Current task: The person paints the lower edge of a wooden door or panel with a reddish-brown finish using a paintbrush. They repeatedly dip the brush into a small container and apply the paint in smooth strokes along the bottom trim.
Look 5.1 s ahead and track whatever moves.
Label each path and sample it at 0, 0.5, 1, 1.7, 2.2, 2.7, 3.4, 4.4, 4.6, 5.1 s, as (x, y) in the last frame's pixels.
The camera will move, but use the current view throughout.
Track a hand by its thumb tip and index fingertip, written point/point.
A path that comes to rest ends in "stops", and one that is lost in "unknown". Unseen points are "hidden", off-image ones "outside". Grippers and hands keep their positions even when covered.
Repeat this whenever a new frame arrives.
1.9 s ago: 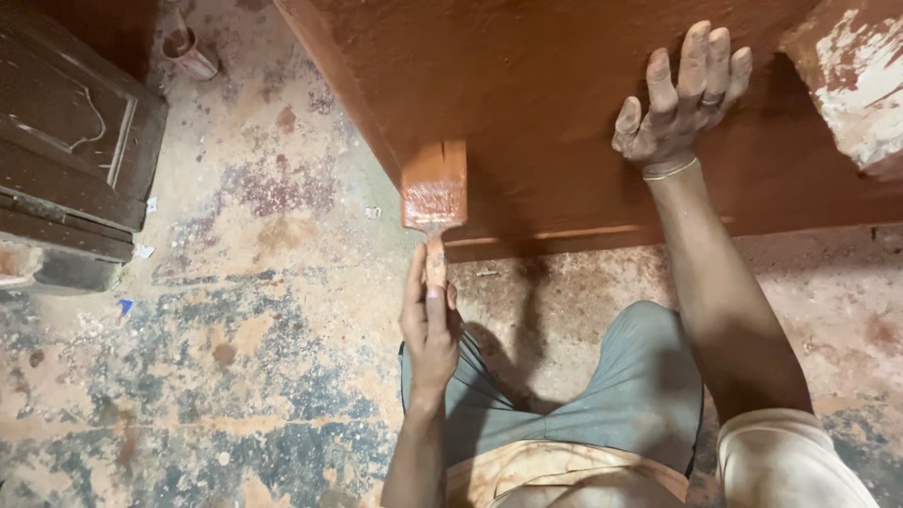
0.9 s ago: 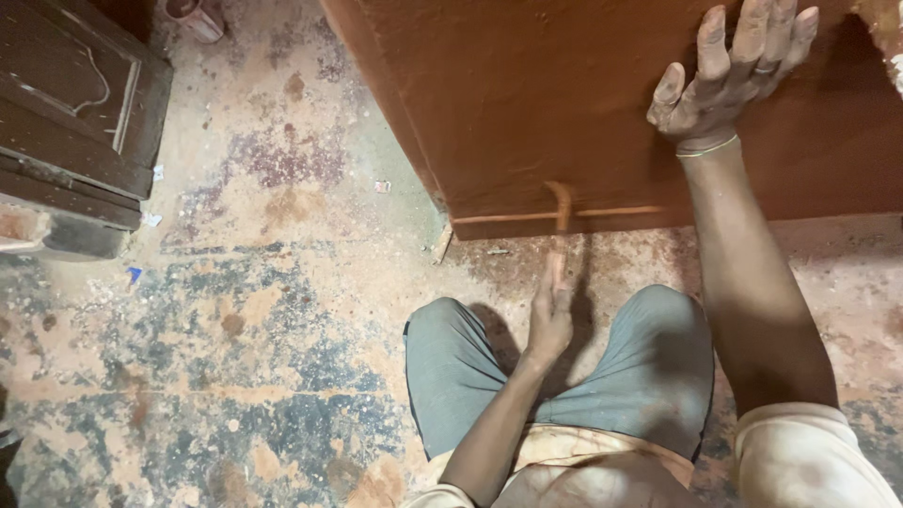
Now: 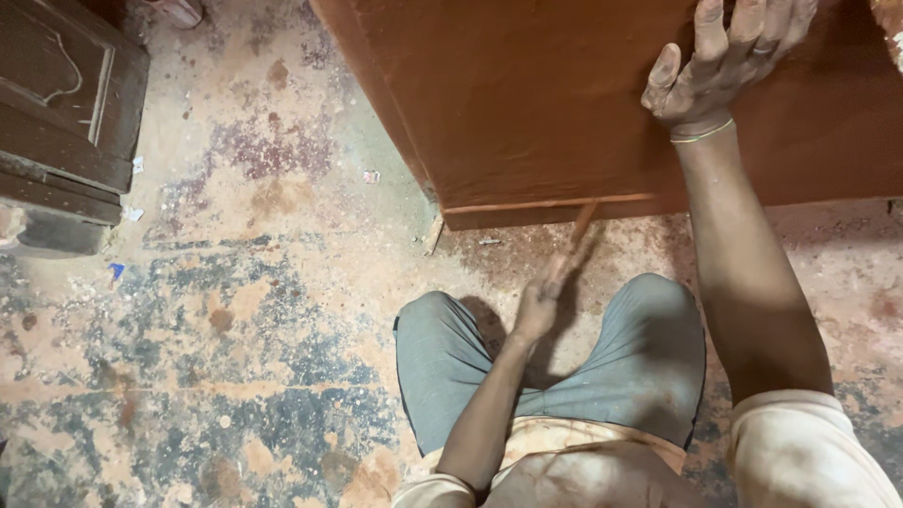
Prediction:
wide wooden paintbrush: (577, 237) (488, 234) (455, 236) (454, 207) (600, 194) (524, 188) (483, 181) (473, 233) (468, 225) (434, 149)
left hand: (557, 279)/(554, 258) (508, 261)/(489, 242) (488, 275)/(459, 255) (497, 260)/(465, 235) (569, 271)/(563, 239) (542, 257)/(520, 224) (511, 242)/(482, 207) (479, 265)/(480, 250) (472, 262)/(461, 241) (437, 222)/(423, 187)

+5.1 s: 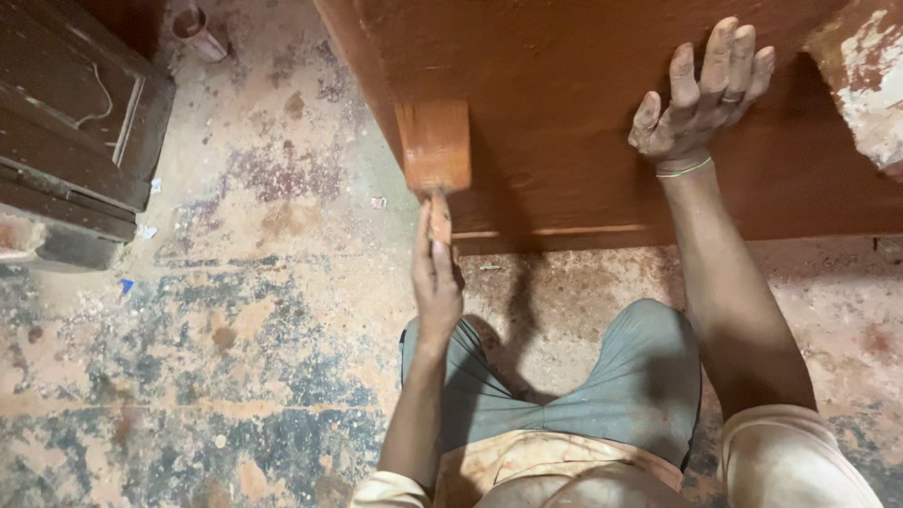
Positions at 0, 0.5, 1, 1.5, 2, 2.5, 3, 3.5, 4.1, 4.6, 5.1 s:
wide wooden paintbrush: (437, 176) (499, 257) (515, 226) (578, 202) (567, 220) (692, 215) (480, 258) (619, 239) (612, 215) (622, 194) (576, 175)
left hand: (439, 246)/(426, 212) (495, 303)/(492, 280) (513, 291)/(502, 259) (566, 268)/(557, 234) (435, 217)/(409, 189) (430, 220)/(417, 187) (434, 224)/(420, 189) (426, 224)/(414, 192) (430, 226)/(418, 193) (435, 228)/(427, 196) (422, 224)/(415, 196)
right hand: (656, 97)/(685, 47) (657, 90)/(682, 41) (647, 82)/(668, 34) (569, 250)/(561, 237) (572, 254)/(554, 262) (689, 240)/(674, 244) (505, 287)/(498, 275) (594, 262)/(596, 266) (615, 247)/(613, 241) (622, 231)/(612, 243) (586, 218)/(575, 214)

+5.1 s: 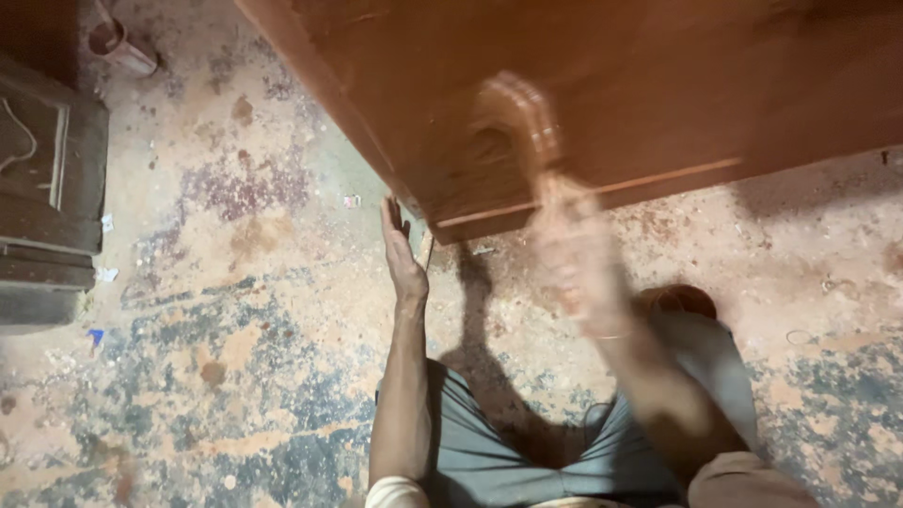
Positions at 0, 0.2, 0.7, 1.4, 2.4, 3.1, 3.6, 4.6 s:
wide wooden paintbrush: (545, 155) (763, 122) (494, 183) (456, 238) (542, 176) (604, 184) (620, 183) (731, 169)
left hand: (392, 227)/(381, 196) (397, 226)/(388, 194) (399, 223)/(390, 190) (387, 227)/(377, 193) (409, 218)/(388, 184) (405, 216)/(386, 188) (396, 215)/(376, 190) (409, 206)/(376, 189)
right hand: (563, 201)/(550, 199) (753, 181)/(747, 150) (528, 243)/(522, 205) (463, 257)/(456, 242) (573, 249)/(567, 205) (614, 233)/(615, 201) (633, 250)/(643, 206) (698, 212)/(707, 190)

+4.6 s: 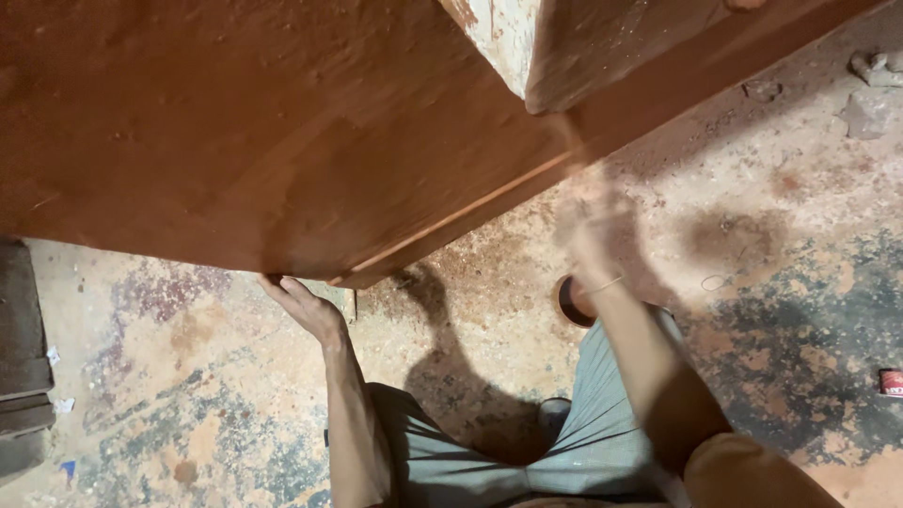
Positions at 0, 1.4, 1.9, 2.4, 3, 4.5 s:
wide wooden paintbrush: (576, 155) (459, 191) (446, 177) (558, 145) (427, 148) (437, 182)
right hand: (561, 202)/(561, 180) (481, 234)/(477, 218) (454, 228)/(439, 208) (538, 176)/(550, 139) (455, 203)/(450, 175) (471, 264)/(445, 213)

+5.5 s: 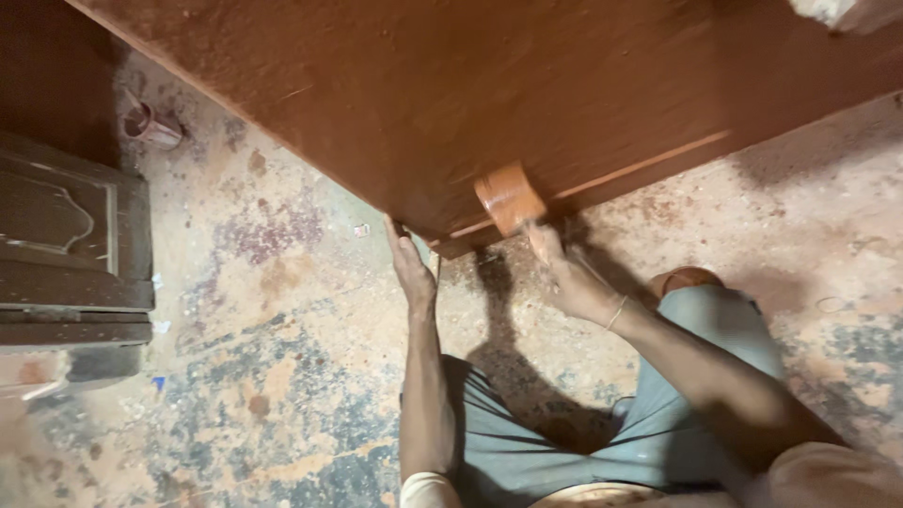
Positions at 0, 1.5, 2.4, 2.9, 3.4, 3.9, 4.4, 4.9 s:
wide wooden paintbrush: (519, 214) (454, 247) (480, 246) (593, 193) (748, 148) (653, 150) (553, 201) (654, 146)
right hand: (550, 275)/(529, 220) (489, 286)/(458, 250) (514, 289)/(502, 260) (602, 213)/(596, 225) (693, 189)/(723, 154) (638, 200)/(645, 171) (575, 244)/(569, 217) (649, 184)/(631, 179)

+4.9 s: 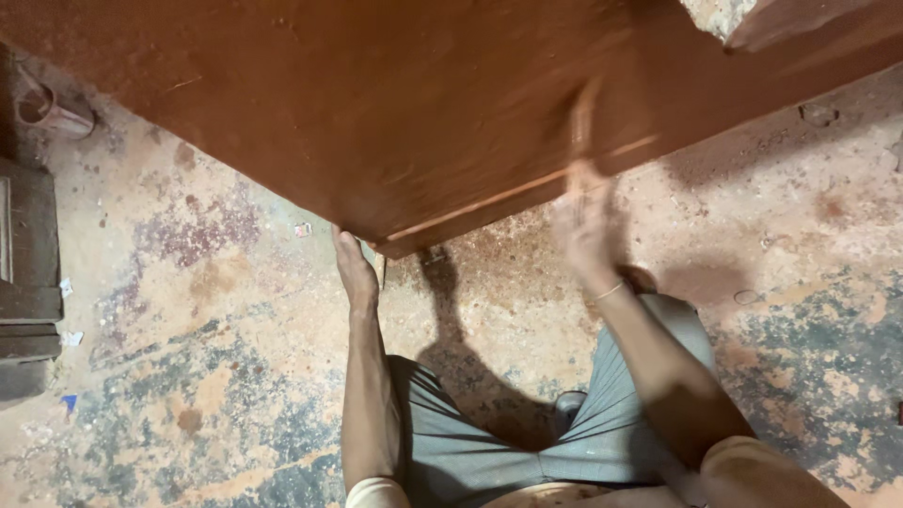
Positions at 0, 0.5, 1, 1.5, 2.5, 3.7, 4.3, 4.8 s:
wide wooden paintbrush: (580, 145) (641, 138) (472, 223) (488, 204) (451, 212) (422, 217) (425, 240) (519, 223)
left hand: (343, 232)/(335, 212) (345, 230)/(336, 209) (345, 231)/(338, 209) (346, 228)/(339, 206) (352, 230)/(349, 208) (352, 237)/(355, 215) stops
right hand: (577, 182)/(561, 177) (595, 184)/(612, 162) (507, 272)/(482, 236) (524, 248)/(507, 210) (477, 259)/(470, 225) (446, 268)/(434, 236) (461, 287)/(446, 247) (510, 244)/(505, 248)

